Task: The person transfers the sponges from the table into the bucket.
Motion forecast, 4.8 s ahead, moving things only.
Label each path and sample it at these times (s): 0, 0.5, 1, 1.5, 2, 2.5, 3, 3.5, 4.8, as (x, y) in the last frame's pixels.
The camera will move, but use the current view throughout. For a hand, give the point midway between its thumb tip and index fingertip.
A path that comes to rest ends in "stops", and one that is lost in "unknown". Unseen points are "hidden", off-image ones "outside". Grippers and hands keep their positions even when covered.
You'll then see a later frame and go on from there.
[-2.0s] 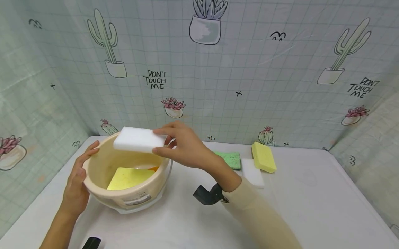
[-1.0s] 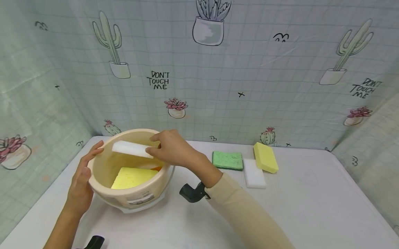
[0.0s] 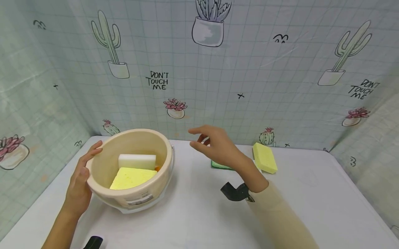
green sponge: (220, 165) (220, 165) (220, 165) (220, 165) (233, 161) (230, 160) (227, 158) (226, 153) (212, 136)
right hand: (188, 139) (209, 150) (222, 155) (230, 160) (233, 162) (235, 162) (234, 161) (232, 157) (221, 143)

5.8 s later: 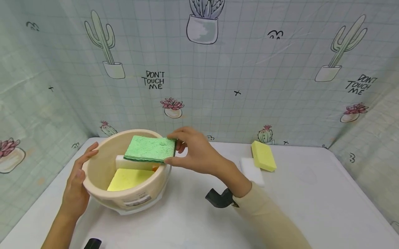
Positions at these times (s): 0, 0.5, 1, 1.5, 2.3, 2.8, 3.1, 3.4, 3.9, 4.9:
green sponge: (150, 149) (129, 160) (119, 166) (119, 169) (132, 170) stops
right hand: (165, 150) (143, 159) (133, 164) (131, 166) (158, 157) (193, 158) (212, 161) (231, 158) (254, 156) (266, 156)

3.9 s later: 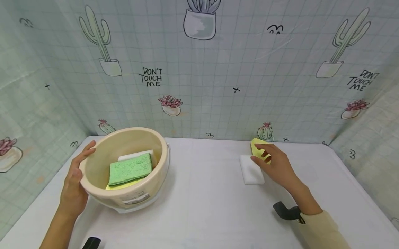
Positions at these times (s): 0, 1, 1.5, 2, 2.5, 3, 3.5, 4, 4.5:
yellow sponge: (260, 149) (260, 149) (262, 152) (263, 152) (261, 152) (256, 146) (253, 142) (236, 138) (213, 135)
right hand: (254, 154) (266, 154) (265, 157) (265, 157) (267, 156) (263, 150) (261, 148) (246, 142) (222, 138)

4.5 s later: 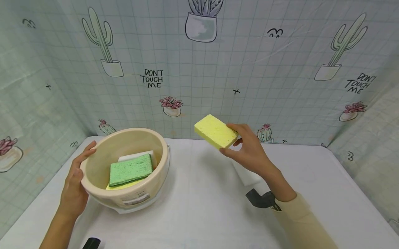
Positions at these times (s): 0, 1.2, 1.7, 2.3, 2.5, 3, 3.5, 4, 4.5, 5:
yellow sponge: (216, 132) (139, 155) (125, 159) (117, 167) (117, 167) (117, 168) (118, 169) (124, 175) stops
right hand: (223, 139) (151, 155) (137, 158) (127, 165) (124, 163) (126, 160) (126, 160) (126, 159) (143, 153) (179, 153)

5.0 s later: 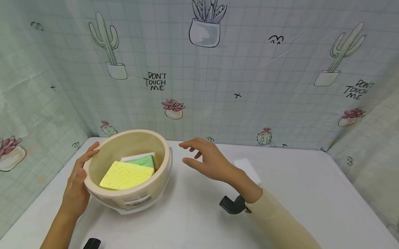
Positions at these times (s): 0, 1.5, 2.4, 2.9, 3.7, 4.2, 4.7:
white foam sponge: (248, 170) (248, 170) (247, 173) (247, 172) (241, 167) (231, 156) (215, 148)
right hand: (181, 154) (249, 172) (250, 180) (251, 179) (246, 174) (236, 164) (222, 156)

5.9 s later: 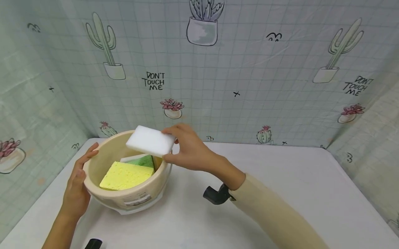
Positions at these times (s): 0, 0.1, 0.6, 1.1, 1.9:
white foam sponge: (150, 141) (146, 141) (138, 146) (134, 152) (134, 154)
right hand: (162, 145) (158, 144) (147, 147) (142, 152) (143, 147)

